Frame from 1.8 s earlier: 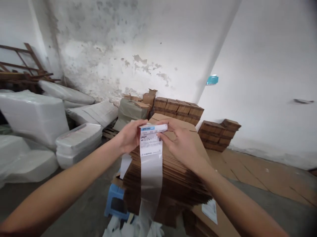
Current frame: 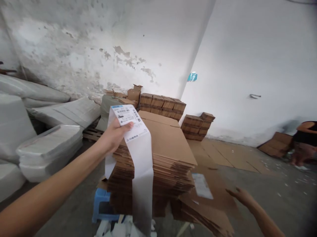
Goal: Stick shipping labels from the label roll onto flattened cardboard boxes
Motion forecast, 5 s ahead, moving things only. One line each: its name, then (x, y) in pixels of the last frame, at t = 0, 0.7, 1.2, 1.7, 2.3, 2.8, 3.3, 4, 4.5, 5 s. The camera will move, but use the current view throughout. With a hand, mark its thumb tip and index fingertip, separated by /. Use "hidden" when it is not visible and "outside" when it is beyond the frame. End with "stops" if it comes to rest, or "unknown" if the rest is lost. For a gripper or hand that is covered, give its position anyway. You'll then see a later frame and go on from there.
white shipping label strip: (139, 142) (131, 156) (127, 158) (136, 146) (126, 156) (117, 163) (129, 148) (131, 152) (127, 160) (132, 150)
flattened cardboard box: (207, 188) (198, 201) (198, 201) hidden hidden hidden hidden hidden hidden hidden
flattened cardboard box: (162, 137) (162, 137) (189, 171) (204, 192) (193, 204) (193, 204) hidden hidden hidden hidden
flattened cardboard box: hidden hidden hidden (161, 139) (161, 139) (158, 138) (207, 190) (202, 202) (202, 202) hidden
flattened cardboard box: hidden hidden hidden hidden hidden hidden (154, 142) (154, 142) (162, 138) (206, 199)
white shipping label: (202, 186) (191, 202) (191, 202) hidden hidden hidden hidden hidden hidden hidden
white shipping label: (130, 121) (127, 132) (172, 170) (195, 191) (187, 202) (187, 202) hidden hidden hidden hidden
white shipping label: hidden hidden (126, 142) (133, 125) (129, 145) (162, 141) (199, 187) (195, 202) (195, 202) hidden
white shipping label: hidden hidden hidden hidden hidden (117, 145) (128, 126) (138, 122) (168, 140) (196, 198)
left hand: (135, 124)/(136, 118) (111, 121)/(119, 121) (133, 139)/(133, 144) (140, 128)/(140, 118) unknown
right hand: (222, 171)/(224, 171) (154, 128)/(152, 129) unknown

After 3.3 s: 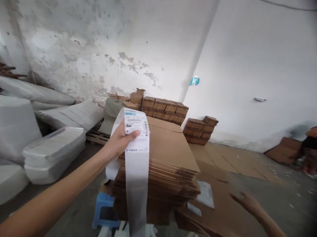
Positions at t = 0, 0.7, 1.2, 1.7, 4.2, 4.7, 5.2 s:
white shipping label strip: (137, 151) (137, 156) (135, 163) (140, 154) hidden (141, 164) (156, 164)
flattened cardboard box: (214, 197) (211, 209) (211, 209) hidden hidden hidden hidden
flattened cardboard box: (165, 144) (165, 144) (167, 142) (213, 207) hidden hidden hidden
flattened cardboard box: hidden hidden hidden hidden (169, 150) (173, 148) (218, 200)
white shipping label: (205, 194) (204, 209) (204, 209) hidden hidden hidden hidden
white shipping label: (136, 130) (148, 127) (173, 145) (203, 206) hidden hidden hidden
white shipping label: hidden hidden hidden hidden (180, 123) (182, 152) (217, 204)
left hand: (141, 132)/(140, 121) (109, 126)/(116, 123) (142, 141)/(138, 150) (146, 137)/(147, 121) unknown
right hand: (224, 180)/(230, 181) (172, 121)/(169, 121) (184, 148)/(191, 150) (227, 182)/(232, 182) (175, 122)/(173, 124) (202, 153)/(200, 158) (200, 153)/(201, 145)

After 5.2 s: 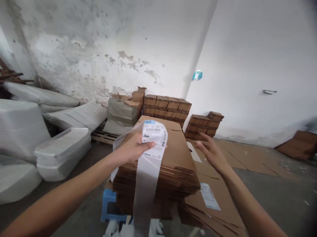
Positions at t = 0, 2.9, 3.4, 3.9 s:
white shipping label strip: (150, 158) (141, 165) (140, 153) (142, 157)
flattened cardboard box: hidden (175, 146) (169, 131) (217, 197)
left hand: (157, 143)/(162, 137) (142, 142)/(143, 149) (134, 131)/(136, 132) (148, 139)/(151, 128)
right hand: (197, 147)/(200, 139) (203, 152)/(201, 159) (211, 145)/(207, 144) (226, 163)/(226, 163)

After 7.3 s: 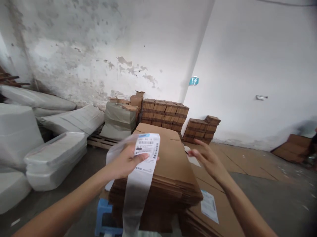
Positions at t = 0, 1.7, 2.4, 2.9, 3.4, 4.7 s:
white shipping label strip: (143, 168) (143, 177) (130, 171) (140, 172) (146, 180) (149, 166)
flattened cardboard box: (167, 155) (167, 155) (167, 155) (184, 175) (208, 204) hidden
flattened cardboard box: hidden hidden hidden (160, 157) (160, 157) (219, 200)
white shipping label: (147, 151) (154, 155) (158, 153) (174, 172) (208, 211) hidden
white shipping label: hidden hidden hidden (138, 156) (152, 159) (210, 199)
left hand: (150, 154)/(155, 146) (154, 161)/(159, 152) (123, 149)/(124, 152) (144, 150)/(146, 148) (156, 166)/(159, 161) (149, 148)/(147, 138)
right hand: (194, 154)/(194, 144) (169, 151)/(169, 137) (161, 147)/(166, 138) unknown

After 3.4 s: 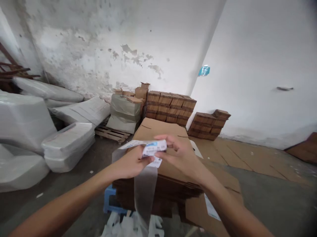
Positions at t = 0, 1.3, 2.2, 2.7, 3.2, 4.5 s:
white shipping label strip: (147, 171) (151, 158) (142, 168) (138, 173) (144, 167) (140, 172)
flattened cardboard box: (166, 135) (223, 195) (221, 213) (221, 213) hidden hidden
flattened cardboard box: hidden (170, 156) (170, 156) (172, 153) (221, 199) (222, 217)
flattened cardboard box: hidden hidden hidden hidden (173, 156) (195, 164)
white shipping label: (154, 150) (213, 193) (211, 200) (211, 200) hidden hidden
white shipping label: hidden (145, 137) (164, 128) (176, 154) (214, 197) (214, 208)
white shipping label: hidden hidden hidden (137, 159) (140, 147) (197, 163)
left hand: (158, 158)/(161, 153) (151, 139)/(150, 130) unknown
right hand: (163, 149)/(164, 136) (235, 167)/(237, 164) (178, 118)/(175, 118) (198, 159)/(197, 164) (233, 173)/(235, 173) (227, 166)/(224, 166)

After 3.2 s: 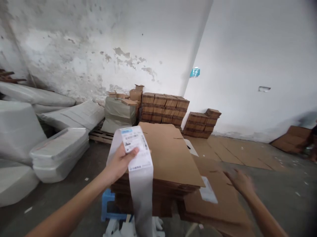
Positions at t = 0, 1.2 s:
white shipping label strip: (140, 166) (137, 171)
flattened cardboard box: (214, 191) (215, 207)
flattened cardboard box: (167, 153) (190, 161)
white shipping label: (208, 190) (208, 200)
white shipping label: (136, 147) (191, 159)
left hand: (142, 147)/(143, 140) (138, 149)/(141, 148)
right hand: (223, 166)/(225, 166) (217, 160)/(215, 160)

